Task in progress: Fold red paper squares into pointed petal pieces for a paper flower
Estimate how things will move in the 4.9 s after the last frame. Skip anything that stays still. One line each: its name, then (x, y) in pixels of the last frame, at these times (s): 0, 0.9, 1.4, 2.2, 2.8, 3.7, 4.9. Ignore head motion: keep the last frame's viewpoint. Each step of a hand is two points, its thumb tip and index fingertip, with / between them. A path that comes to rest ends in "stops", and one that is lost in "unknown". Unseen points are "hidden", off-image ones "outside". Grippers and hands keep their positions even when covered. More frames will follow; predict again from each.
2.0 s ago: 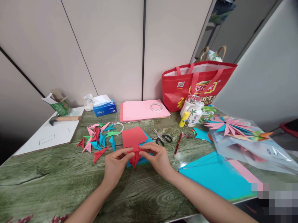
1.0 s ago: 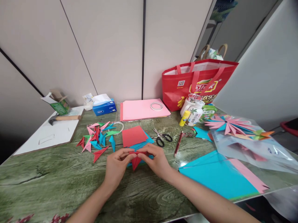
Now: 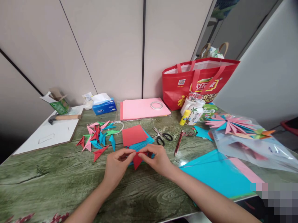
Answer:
red folded paper petal: (137, 160) (135, 160) (138, 159) (137, 148) (133, 149) (130, 148) (131, 153)
left hand: (135, 153)/(136, 154) (135, 155)/(138, 157) (134, 160)/(140, 159) (136, 153)/(135, 150) (135, 150)/(132, 148) (134, 150)/(132, 146) (134, 152)/(131, 150)
right hand: (139, 155)/(138, 156) (137, 158)/(138, 158) (142, 159)/(141, 164) (141, 154)/(143, 147) (143, 149)/(141, 145) unknown

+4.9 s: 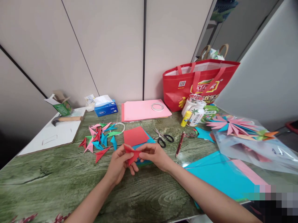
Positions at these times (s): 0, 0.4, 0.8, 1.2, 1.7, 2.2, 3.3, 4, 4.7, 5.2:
red folded paper petal: (132, 154) (135, 159) (136, 160) (138, 154) (138, 156) (138, 154) (138, 153) (139, 151) stops
left hand: (135, 153)/(133, 151) (137, 156)/(134, 155) (138, 159)/(136, 156) (139, 153)/(138, 155) (139, 155)/(137, 162) (138, 155)/(136, 163) (139, 154)/(137, 162) (134, 147)/(136, 155) (137, 151)/(139, 157) (139, 152)/(137, 160)
right hand: (140, 156)/(137, 152) (139, 149)/(140, 159) (139, 155)/(141, 163) (141, 151)/(144, 159) (139, 154)/(145, 160) (141, 151)/(141, 156) (141, 148)/(146, 157) (140, 151)/(142, 151) stops

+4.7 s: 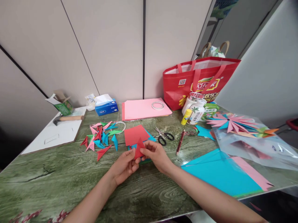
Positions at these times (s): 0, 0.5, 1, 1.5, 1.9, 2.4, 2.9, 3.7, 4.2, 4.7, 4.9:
red folded paper petal: (139, 149) (140, 149) (138, 152) (139, 154) (139, 149) (141, 151) (141, 149) (141, 150) (140, 157) (142, 146) (141, 146)
left hand: (138, 149)/(139, 155) (139, 150)/(137, 157) (137, 148)/(141, 158) (140, 150)/(140, 159) (140, 150)/(139, 157) (142, 153)/(139, 159) (140, 151)/(140, 156) (141, 151)/(140, 157) (141, 154)/(138, 161) (144, 153)/(141, 149) (140, 151)/(140, 153)
right hand: (140, 150)/(142, 150) (140, 150)/(142, 149) (140, 154)/(146, 151) (139, 154)/(140, 151) (142, 149)/(142, 147) (141, 151)/(142, 148) (143, 147)/(145, 144) (143, 149)/(144, 145) (141, 153)/(140, 146) (143, 146)/(144, 143) (142, 148)/(143, 147)

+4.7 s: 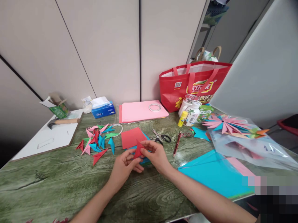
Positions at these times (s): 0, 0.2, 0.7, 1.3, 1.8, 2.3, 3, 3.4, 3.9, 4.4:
red folded paper petal: (139, 149) (138, 150) (140, 153) (140, 153) (139, 150) (138, 151) (137, 157) (141, 155) (138, 151) (139, 155)
left hand: (140, 157)/(138, 152) (137, 154)/(137, 157) (136, 155)/(136, 157) (136, 157)/(135, 157) (134, 153)/(133, 149) (135, 154)/(133, 150) (135, 156)/(135, 156) (136, 158)/(136, 158) (134, 154)/(133, 153) (135, 155)/(136, 156)
right hand: (140, 150)/(141, 146) (139, 152)/(140, 151) (136, 157)/(136, 153) (137, 155)/(137, 150) (138, 154)/(138, 147) (137, 156)/(136, 148) (139, 155)/(137, 157) (136, 157)/(137, 157) (138, 154)/(140, 149) (139, 154)/(141, 155)

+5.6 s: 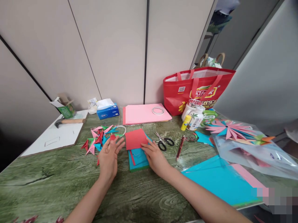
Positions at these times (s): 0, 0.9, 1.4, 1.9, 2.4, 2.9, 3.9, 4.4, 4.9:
red folded paper petal: (113, 138) hidden hidden (119, 141) stops
red paper square: (136, 139) (142, 136) (131, 146) (136, 151) (136, 154) (135, 157) (135, 156) (131, 153) (132, 152)
left hand: (114, 140)/(114, 137) (124, 145)/(121, 140) (137, 155)/(126, 139) (135, 152)/(132, 146) (134, 152)/(130, 144) (133, 151)/(130, 146) (133, 154)/(128, 145) (128, 149)/(122, 140) (127, 149)/(121, 140)
right hand: (147, 152)/(139, 150) (157, 141)/(156, 137) (143, 155)/(140, 158) (144, 152)/(144, 152) (140, 157)/(140, 155) (139, 159)/(138, 155) (139, 159)/(138, 154) (139, 159)/(138, 154) (139, 159)/(140, 156)

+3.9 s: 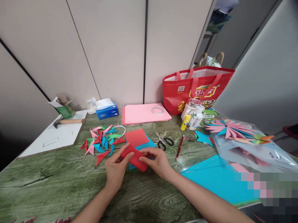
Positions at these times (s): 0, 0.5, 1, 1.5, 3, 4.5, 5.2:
red paper square: (135, 157) (131, 153) (132, 153) (132, 153) (137, 159) (140, 157) (142, 158)
left hand: (132, 154)/(128, 145) (128, 149)/(121, 140) (127, 149)/(120, 140) (127, 149)/(120, 140) (133, 154)/(128, 146) (136, 154)/(136, 153) (132, 151)/(134, 151)
right hand: (138, 159)/(137, 155) (139, 159)/(137, 154) (139, 160)/(140, 156) (139, 160)/(141, 156) (141, 155)/(140, 157) (143, 151)/(144, 154) (143, 151)/(144, 154)

